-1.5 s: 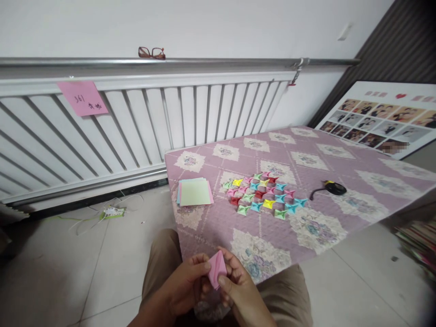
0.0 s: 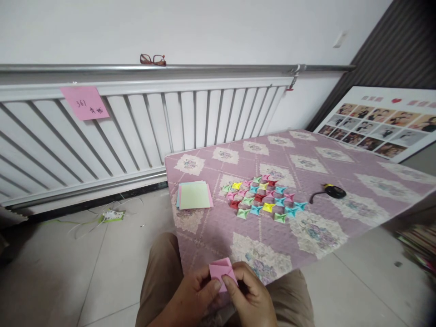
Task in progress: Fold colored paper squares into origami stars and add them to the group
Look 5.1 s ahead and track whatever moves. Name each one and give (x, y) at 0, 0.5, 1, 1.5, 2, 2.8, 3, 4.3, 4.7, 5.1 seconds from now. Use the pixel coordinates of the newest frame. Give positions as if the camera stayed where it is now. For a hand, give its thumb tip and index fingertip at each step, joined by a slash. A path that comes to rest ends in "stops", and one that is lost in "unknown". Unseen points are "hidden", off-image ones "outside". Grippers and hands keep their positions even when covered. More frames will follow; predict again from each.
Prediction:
pink folded origami paper: (222, 273) (221, 281) (222, 283) (222, 282) (219, 276) (216, 264) (216, 266) (220, 275) stops
left hand: (224, 282)/(229, 284) (224, 287)/(227, 295) (221, 297)/(226, 301) (222, 288)/(223, 293) (210, 277)/(207, 288) (222, 270)/(219, 271) (222, 268)/(219, 273) (212, 271)/(214, 268) stops
right hand: (225, 275)/(225, 286) (228, 270)/(227, 279) (227, 270)/(231, 280) (228, 268)/(229, 280) (227, 266)/(228, 279) (225, 270)/(229, 287) (223, 270)/(228, 286) (221, 259)/(220, 263) (226, 267)/(224, 267) (227, 271)/(224, 270)

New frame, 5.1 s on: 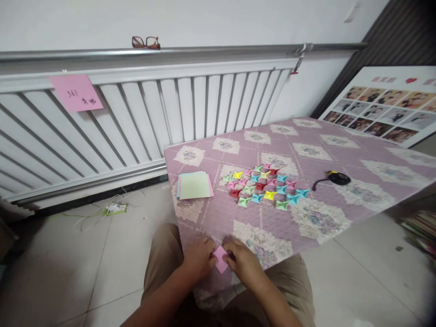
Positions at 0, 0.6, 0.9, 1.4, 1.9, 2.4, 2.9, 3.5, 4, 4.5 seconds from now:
left hand: (214, 258)/(215, 253) (213, 258)/(213, 252) (214, 258)/(212, 255) (214, 255)/(213, 256) (214, 257)/(212, 259) (212, 261)/(210, 265) (211, 263)/(209, 266) (211, 265)/(209, 268) (212, 274)/(217, 262) (208, 274)/(215, 259)
right hand: (228, 257)/(225, 256) (228, 255)/(228, 258) (227, 257)/(227, 258) (225, 258)/(226, 260) (226, 258)/(228, 264) (227, 260)/(228, 269) (226, 263)/(227, 269) (228, 266)/(223, 265) (232, 277)/(223, 266) (220, 289)/(219, 262)

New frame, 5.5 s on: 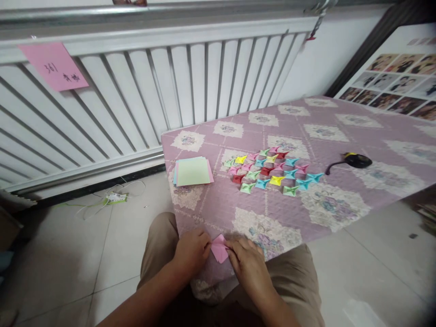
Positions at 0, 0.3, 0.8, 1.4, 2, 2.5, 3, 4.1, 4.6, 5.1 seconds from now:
left hand: (209, 242)/(208, 246) (209, 242)/(209, 245) (209, 240)/(208, 243) (208, 242)/(207, 244) (208, 242)/(207, 244) (207, 243)/(207, 246) (211, 266)/(218, 254) (210, 264)/(217, 253) (207, 263)/(215, 255) (208, 265)/(216, 251)
right hand: (229, 249)/(224, 244) (229, 247)/(225, 247) (229, 246)/(225, 246) (228, 247)/(227, 251) (220, 243)/(218, 247) (221, 247)/(218, 249) (220, 245)/(218, 249) (221, 253)/(213, 253) (222, 254)/(216, 255) (221, 256)/(216, 256)

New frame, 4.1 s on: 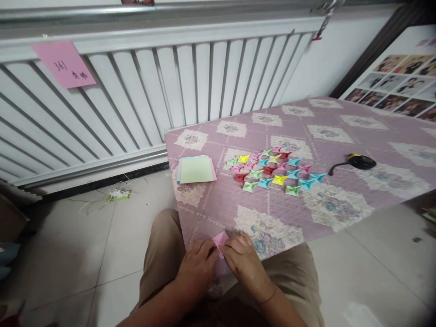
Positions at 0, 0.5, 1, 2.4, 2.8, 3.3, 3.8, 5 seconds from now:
left hand: (213, 259)/(219, 249) (210, 258)/(218, 251) (210, 261)/(219, 247) (211, 257)/(216, 241) (211, 258)/(216, 241) (218, 243)/(214, 239) (216, 245)/(216, 237) (218, 251)/(217, 254)
right hand: (224, 249)/(216, 249) (224, 250)/(218, 251) (224, 252)/(219, 252) (232, 266)/(223, 252) (237, 267)/(229, 252) (229, 248)/(230, 246) (231, 247)/(232, 245) (233, 253)/(228, 253)

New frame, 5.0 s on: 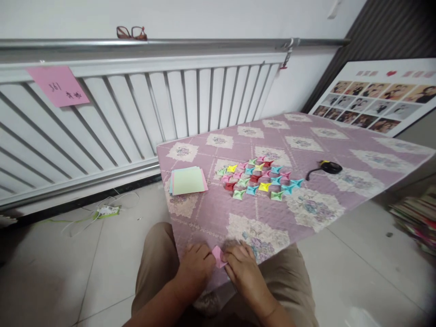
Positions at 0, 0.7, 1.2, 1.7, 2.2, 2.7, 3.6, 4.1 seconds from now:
left hand: (211, 260)/(211, 264) (210, 253)/(208, 260) (210, 252)/(206, 256) (211, 251)/(206, 255) (213, 252)/(212, 251) (216, 263)/(218, 259) (204, 269)/(210, 259) (203, 267)/(209, 260)
right hand: (226, 260)/(221, 261) (226, 253)/(228, 261) (225, 252)/(230, 261) (224, 251)/(229, 261) (224, 252)/(230, 261) (234, 258)/(228, 254) (216, 284)/(217, 260) (228, 275)/(225, 262)

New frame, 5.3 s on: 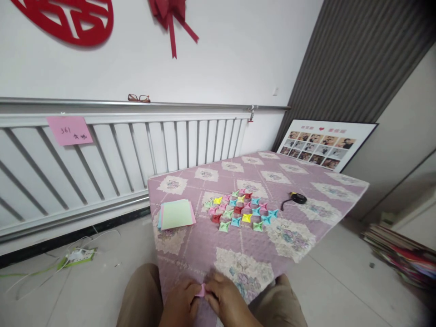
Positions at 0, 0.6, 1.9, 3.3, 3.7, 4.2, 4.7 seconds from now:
pink folded origami paper: (202, 291) (202, 288) (204, 317) outside (212, 318) (208, 307) (209, 312)
left hand: (192, 297)/(201, 292) (203, 294)/(204, 295) (196, 311)/(196, 322) outside/(215, 326) (217, 321)/(206, 326) (214, 314)/(209, 322) (212, 318)/outside
right hand: (208, 294)/(206, 297) (209, 291)/(206, 301) (206, 301)/(202, 312) outside (215, 316)/outside (213, 308)/(216, 315) (214, 298)/(215, 312)

